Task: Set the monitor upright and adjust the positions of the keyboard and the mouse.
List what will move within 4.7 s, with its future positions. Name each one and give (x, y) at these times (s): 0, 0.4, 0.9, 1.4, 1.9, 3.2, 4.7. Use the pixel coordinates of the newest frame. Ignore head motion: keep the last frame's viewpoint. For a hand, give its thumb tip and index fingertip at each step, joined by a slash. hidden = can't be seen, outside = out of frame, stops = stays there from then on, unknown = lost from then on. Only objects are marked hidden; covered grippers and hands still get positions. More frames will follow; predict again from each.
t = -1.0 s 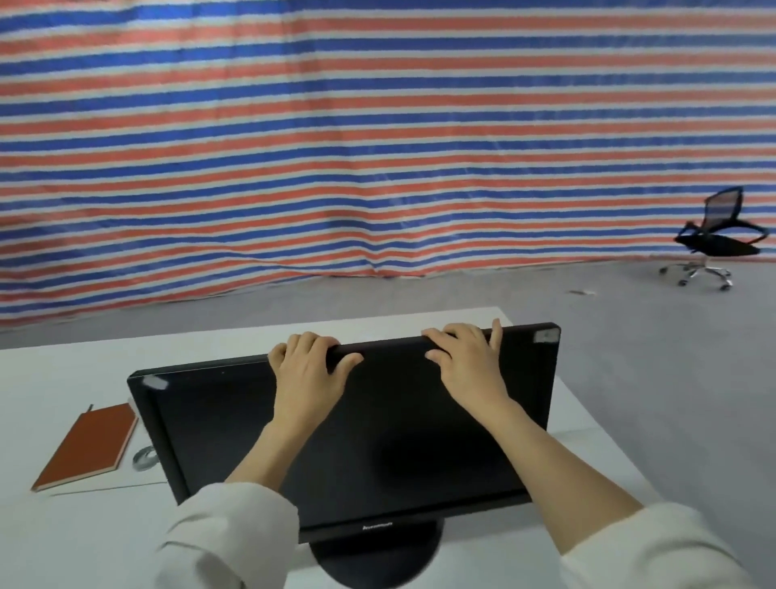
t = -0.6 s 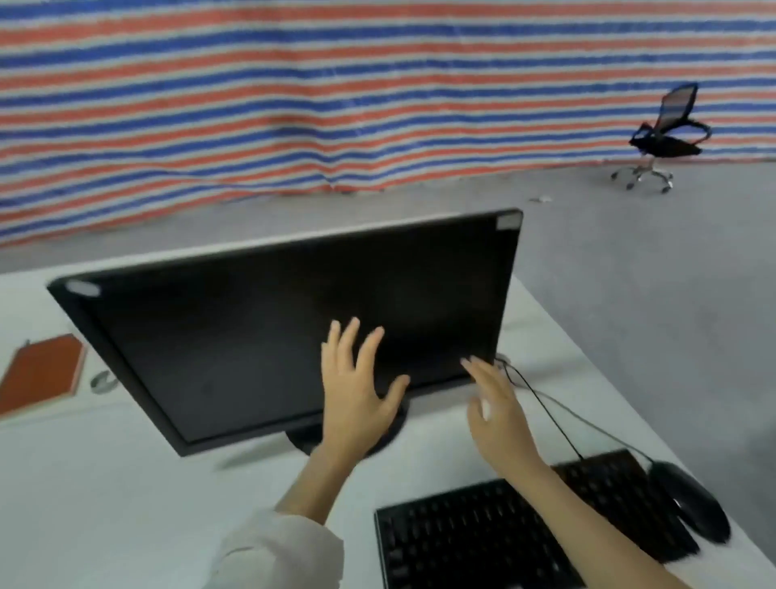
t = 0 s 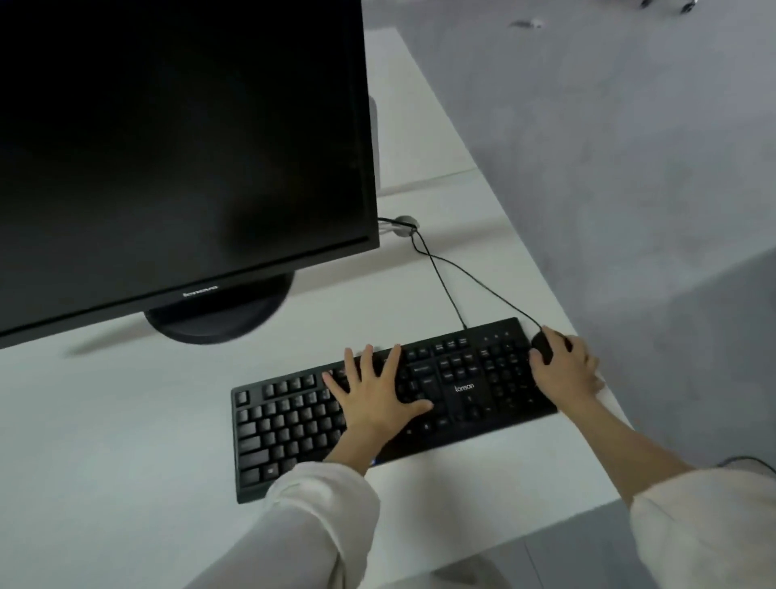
black Lenovo monitor: (164, 140) (164, 140) (164, 140) (164, 140) (164, 140) (171, 165) (180, 166)
black keyboard: (394, 409) (268, 483) (201, 511) (197, 506) outside stops
black wired mouse: (555, 356) (445, 402) (421, 411) (432, 410) (431, 409) hidden hidden
left hand: (429, 398)/(395, 342) (312, 448)/(277, 398) (290, 457)/(263, 401) (301, 448)/(283, 392) (158, 338)/(138, 292) (31, 62)/outside (54, 288)/(110, 292)
right hand: (534, 351)/(545, 328) (434, 406)/(439, 369) (420, 414)/(425, 379) (430, 411)/(438, 380) (287, 348)/(283, 317) (258, 337)/(222, 308) (308, 236)/(304, 254)

